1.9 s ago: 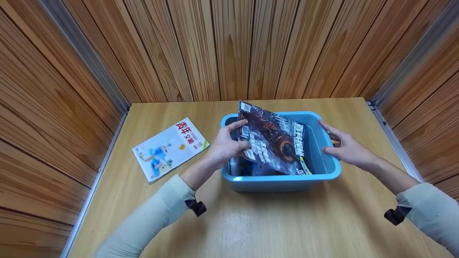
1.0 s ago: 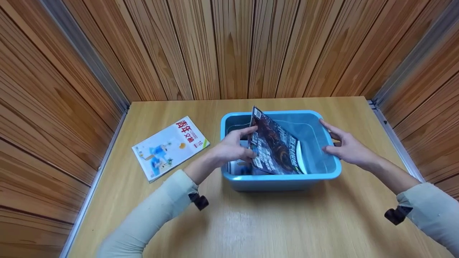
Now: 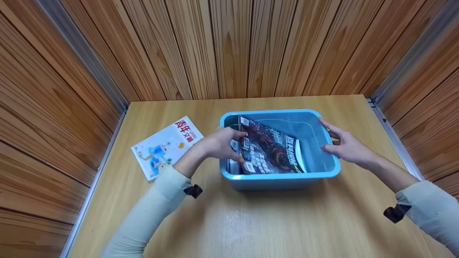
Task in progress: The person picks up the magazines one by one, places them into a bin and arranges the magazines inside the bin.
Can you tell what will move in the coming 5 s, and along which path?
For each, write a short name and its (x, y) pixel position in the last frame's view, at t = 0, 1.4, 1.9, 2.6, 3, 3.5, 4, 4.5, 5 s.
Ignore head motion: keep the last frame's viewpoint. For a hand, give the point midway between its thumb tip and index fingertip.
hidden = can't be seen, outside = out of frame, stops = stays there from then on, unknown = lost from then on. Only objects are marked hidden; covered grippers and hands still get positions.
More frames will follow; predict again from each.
left hand: (250, 147) (231, 124) (215, 121) (190, 122) (173, 124) (157, 128) (157, 135) (161, 144) (161, 147)

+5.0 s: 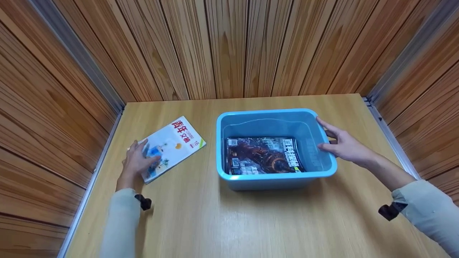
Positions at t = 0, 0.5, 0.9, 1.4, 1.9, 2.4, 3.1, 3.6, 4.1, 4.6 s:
white magazine with red title: (166, 149) (167, 149) (166, 149) (167, 148) (166, 148) (166, 148) (168, 143) (169, 140) (169, 139) (165, 138)
left hand: (157, 148) (158, 152) (158, 153) (158, 152) (156, 152) (153, 154) (143, 150) (147, 151) (148, 151) (144, 150)

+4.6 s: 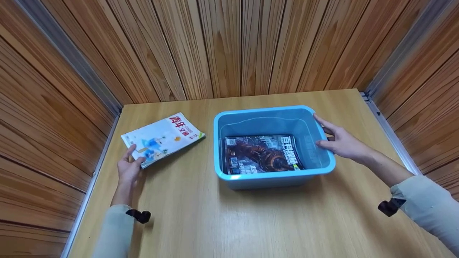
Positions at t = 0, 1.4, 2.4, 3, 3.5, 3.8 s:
white magazine with red title: (162, 139) (152, 123) (157, 110) (186, 110) (207, 111) (220, 114)
left hand: (142, 151) (129, 134) (132, 122) (155, 120) (175, 118) (187, 118)

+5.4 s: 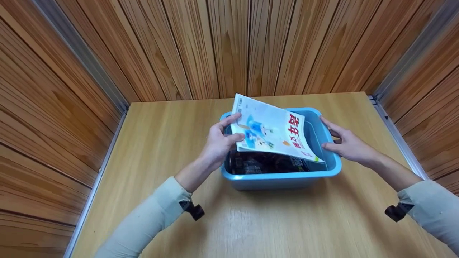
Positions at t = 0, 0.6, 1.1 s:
white magazine with red title: (273, 130) (273, 138) (274, 143)
left hand: (245, 125) (257, 129) (259, 134)

